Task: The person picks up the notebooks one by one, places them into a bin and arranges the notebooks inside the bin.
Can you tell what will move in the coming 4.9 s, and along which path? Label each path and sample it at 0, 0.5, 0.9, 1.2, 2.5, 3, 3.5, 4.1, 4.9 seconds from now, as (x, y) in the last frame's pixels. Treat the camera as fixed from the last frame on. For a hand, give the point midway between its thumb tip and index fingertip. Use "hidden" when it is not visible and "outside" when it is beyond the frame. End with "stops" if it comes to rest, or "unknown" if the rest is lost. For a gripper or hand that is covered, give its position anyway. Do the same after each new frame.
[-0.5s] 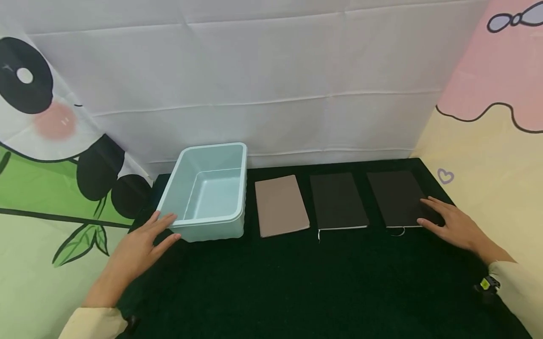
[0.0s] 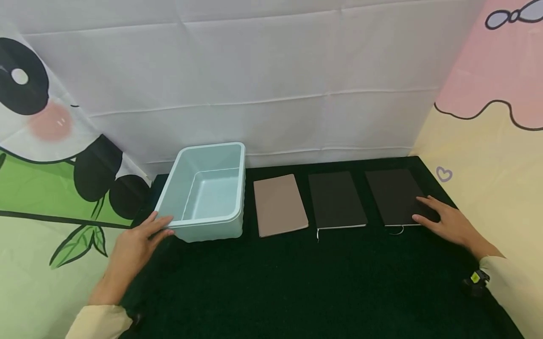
black notebook: (397, 196) (397, 196) (397, 196) (397, 196) (398, 196) (398, 196) (401, 194) (413, 188) (385, 170)
right hand: (407, 208) (408, 208) (408, 211) (409, 212) (408, 211) (410, 210) (410, 206) (427, 198) (401, 182)

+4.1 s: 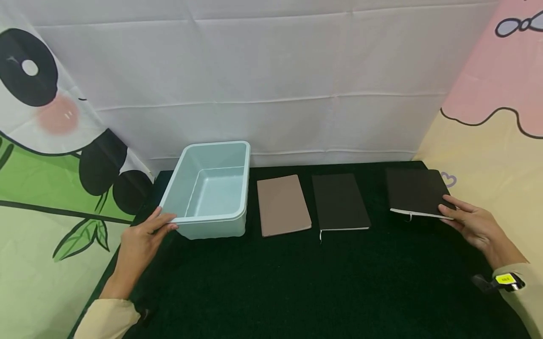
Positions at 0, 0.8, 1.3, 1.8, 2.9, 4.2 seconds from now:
black notebook: (418, 192) (392, 174) (357, 166) (320, 157) (241, 148) (216, 170)
right hand: (432, 202) (406, 185) (375, 174) (339, 163) (257, 150) (221, 166)

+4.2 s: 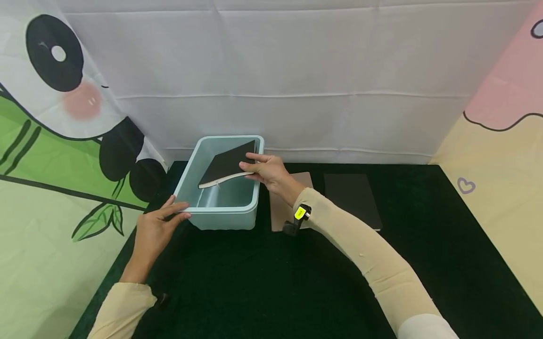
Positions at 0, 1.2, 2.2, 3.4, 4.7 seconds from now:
black notebook: (231, 164) (228, 179) (231, 190) stops
right hand: (236, 160) (226, 170) (248, 161) (335, 178) (361, 213)

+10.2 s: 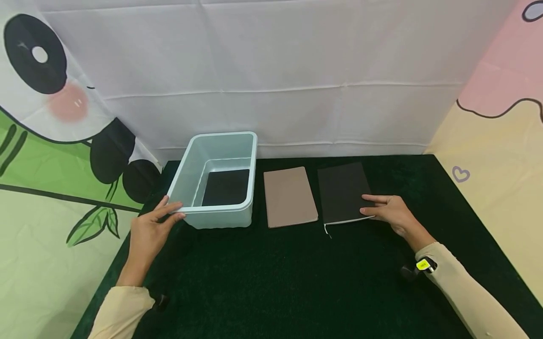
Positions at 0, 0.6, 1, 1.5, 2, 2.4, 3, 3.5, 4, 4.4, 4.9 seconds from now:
black notebook: (346, 192) (346, 195) (347, 192) (343, 184) (328, 168) (312, 156) (283, 145) (259, 143) (245, 150) (233, 157) (225, 164)
right hand: (353, 203) (356, 203) (357, 201) (356, 194) (344, 176) (329, 163) (301, 150) (277, 145) (259, 151) (244, 156) (232, 159)

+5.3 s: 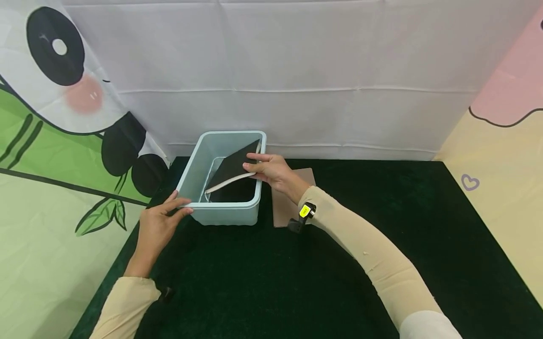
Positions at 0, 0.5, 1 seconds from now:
right hand: (238, 161) (230, 165) (227, 168)

